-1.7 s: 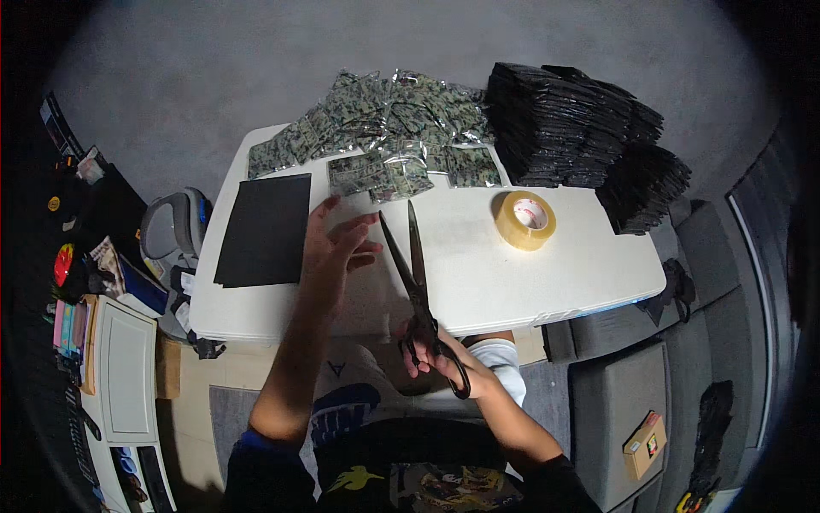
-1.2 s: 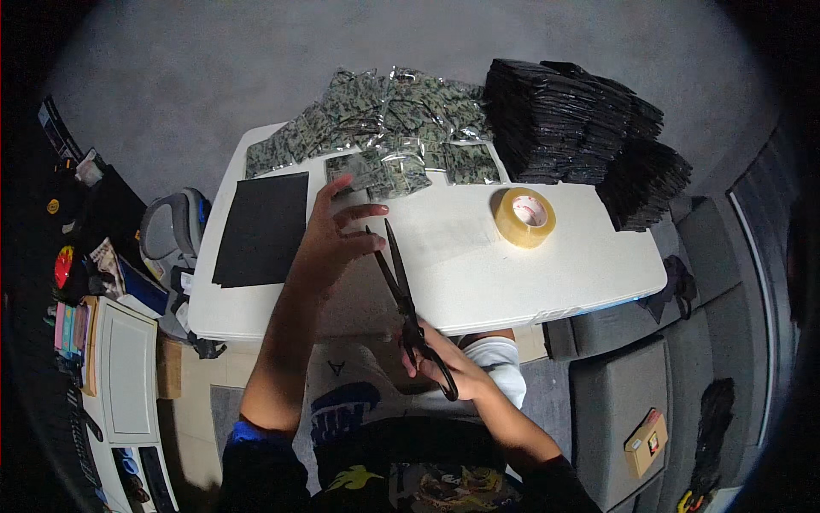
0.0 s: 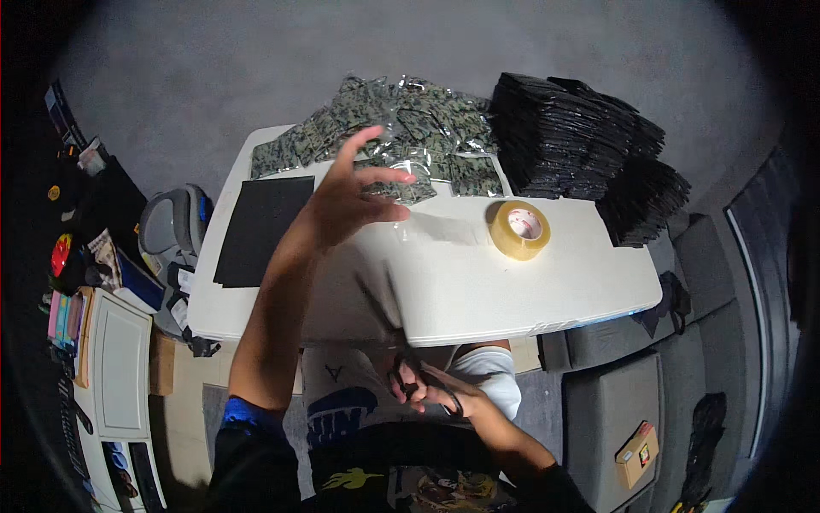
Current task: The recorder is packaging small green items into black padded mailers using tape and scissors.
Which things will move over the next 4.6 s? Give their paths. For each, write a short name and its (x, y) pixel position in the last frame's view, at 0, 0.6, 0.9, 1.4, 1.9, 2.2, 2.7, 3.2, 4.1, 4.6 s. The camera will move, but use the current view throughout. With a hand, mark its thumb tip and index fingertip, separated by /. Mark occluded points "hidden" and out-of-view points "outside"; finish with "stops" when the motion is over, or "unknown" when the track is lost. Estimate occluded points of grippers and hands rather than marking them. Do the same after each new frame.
black scissors: (401, 344) (415, 319) (411, 317) (409, 313) (410, 310) (381, 320) (501, 206) (524, 218) stops
piece of clear tape: (389, 131) (362, 155) (361, 154) (358, 154) (354, 152) (340, 144) (291, 199) (434, 182) (541, 276) (555, 289)
left hand: (406, 207)/(376, 127) (375, 247)/(356, 161) (376, 245)/(354, 159) (379, 246)/(352, 160) (375, 246)/(347, 161) (359, 247)/(332, 152) (338, 296)/(284, 211) (452, 293)/(420, 192) (507, 333)/(537, 281) (514, 327)/(548, 295)
right hand: (417, 381)/(390, 367) (436, 359)/(397, 348) (426, 352)/(392, 343) (420, 343)/(391, 336) (408, 339)/(395, 343) (391, 339)/(380, 351) (525, 233)/(527, 214) (552, 238)/(556, 227) (506, 341)/(502, 336) (505, 336)/(501, 332)

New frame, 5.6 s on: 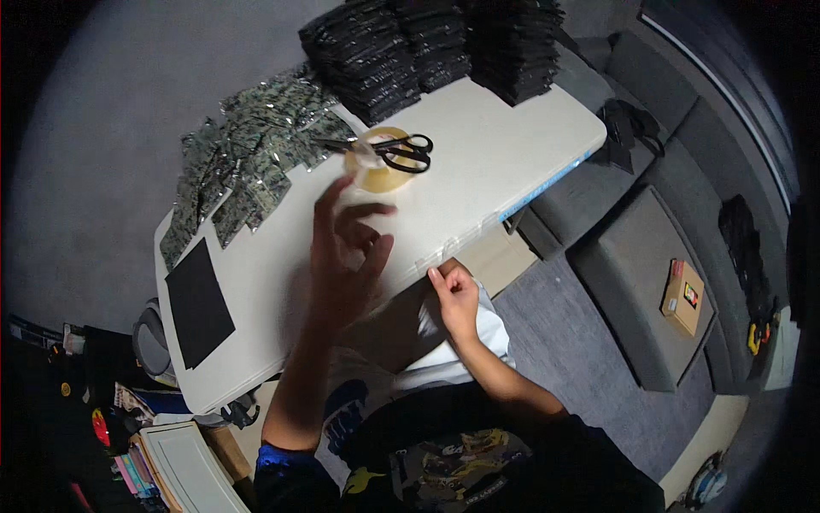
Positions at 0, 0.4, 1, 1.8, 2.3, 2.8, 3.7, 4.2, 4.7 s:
piece of clear tape: (363, 160) (363, 200) (358, 212) (416, 237) (373, 225) (386, 262) (387, 289) (386, 286) hidden
left hand: (387, 239)/(351, 178) (386, 265)/(356, 205) (381, 276)/(345, 219) (404, 279)/(407, 247) (361, 249)/(354, 224) (355, 280)/(371, 260) (383, 304)/(375, 300) (379, 298)/(376, 295) (289, 294)/(293, 292)
right hand: (430, 271)/(448, 291) (428, 250)/(421, 245) (409, 290)/(405, 291) (416, 282)/(413, 286) (409, 297)/(424, 310) (405, 263)/(400, 259) (394, 299)/(392, 300) (394, 293)/(403, 305) (365, 267)/(360, 259)

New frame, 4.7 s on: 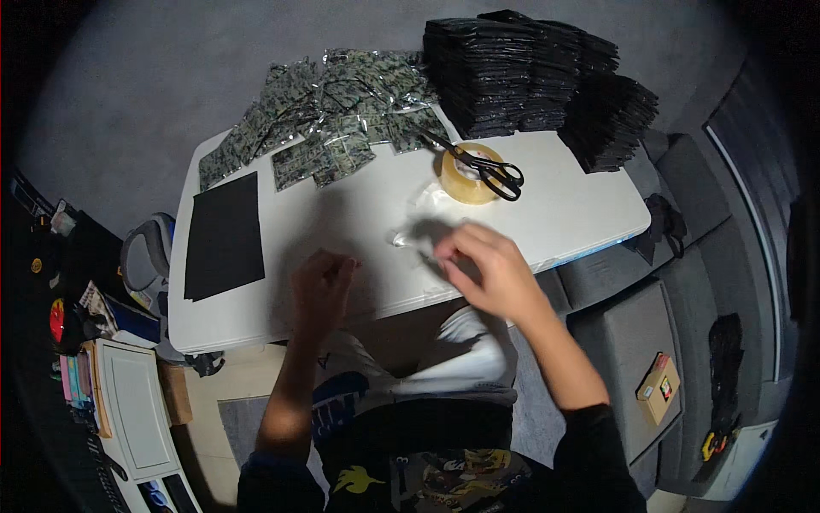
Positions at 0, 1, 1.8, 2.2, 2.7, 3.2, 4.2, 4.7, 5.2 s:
black scissors: (470, 160) (470, 160) (470, 161) (471, 158) (479, 165) (479, 158) (452, 274) (349, 338) (333, 318)
left hand: (348, 262)/(351, 262) (387, 234)/(379, 226) (331, 224)/(328, 220) (303, 252)/(298, 247) (277, 207)/(277, 205) (254, 221)/(256, 221) (272, 235)/(273, 234) (273, 246)/(260, 212) (268, 248)/(248, 207)
right hand: (450, 265)/(450, 255) (398, 230)/(397, 215) (480, 200)/(477, 180) (469, 191)/(471, 166) (483, 198)/(485, 184) (483, 190)/(487, 170) (427, 317)/(423, 293) (363, 381)/(348, 366) (341, 353)/(326, 340)

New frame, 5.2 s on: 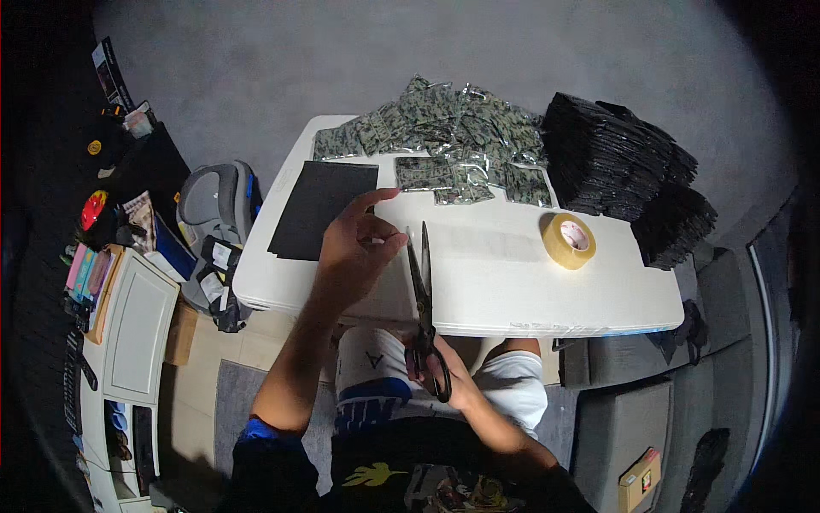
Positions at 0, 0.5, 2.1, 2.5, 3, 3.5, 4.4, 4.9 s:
black scissors: (427, 321) (421, 316) (541, 247) (552, 258) (571, 283) (561, 287) (570, 275) (570, 275)
left hand: (402, 238)/(392, 195) (404, 246)/(394, 200) (447, 289)/(439, 252) (482, 301)/(472, 249) (465, 264)/(442, 201) (470, 239)/(427, 150) (453, 223)/(433, 151) (476, 226)/(443, 160)
right hand: (423, 355)/(406, 339) (418, 349)/(401, 334) (564, 276)/(558, 258) (567, 288)/(568, 270) (593, 298)/(586, 279) (584, 293)/(578, 272) (503, 207)/(503, 205) (490, 212)/(500, 211)

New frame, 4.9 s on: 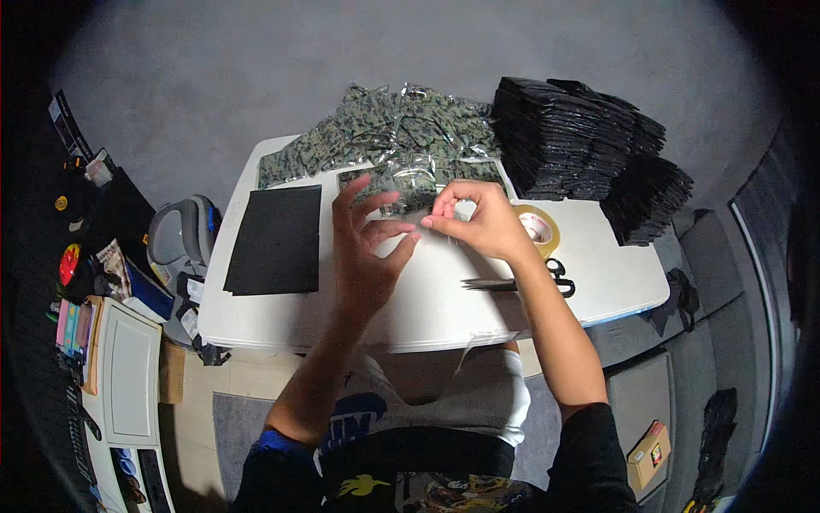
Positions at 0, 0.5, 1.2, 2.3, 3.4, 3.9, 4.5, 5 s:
black scissors: (518, 285) (518, 285) (528, 282) (424, 343) (410, 316) (413, 312) (410, 316) (401, 325)
left hand: (413, 240)/(366, 177) (379, 237)/(334, 183) (332, 214)/(326, 188) (338, 233)/(333, 196) (343, 242)/(336, 200) (337, 240)/(331, 201) (339, 243)/(335, 199) (330, 248)/(313, 205)
right hand: (426, 223)/(439, 219) (521, 229)/(528, 224) (557, 286)/(548, 265) (427, 372)/(406, 373) (408, 336)/(395, 345) (408, 335)/(400, 347) (405, 339)/(395, 353) (403, 351)/(380, 349)

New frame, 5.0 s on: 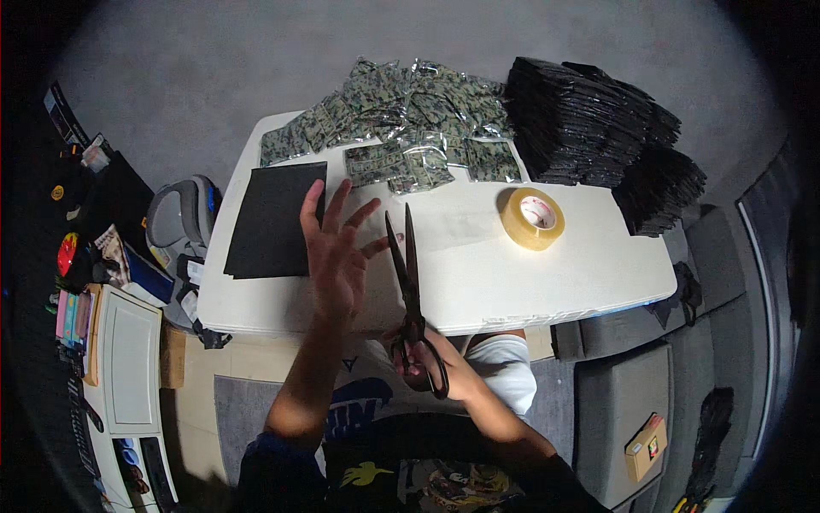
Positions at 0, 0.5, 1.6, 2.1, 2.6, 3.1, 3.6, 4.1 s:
black scissors: (414, 312) (419, 322) (427, 322) (427, 316) (423, 312) (421, 289) (509, 224) (509, 223)
left hand: (338, 229)/(319, 182) (398, 240)/(340, 185) (378, 232)/(341, 153) (380, 231)/(343, 151) (366, 227)/(325, 150) (321, 221)/(289, 153) (336, 227)/(307, 156) (405, 240)/(366, 167)
right hand: (414, 338)/(389, 334) (426, 347)/(393, 354) (433, 349)/(410, 347) (425, 341)/(415, 347) (422, 329)/(415, 347) (438, 297)/(381, 333) (529, 246)/(521, 209) (535, 244)/(524, 205)

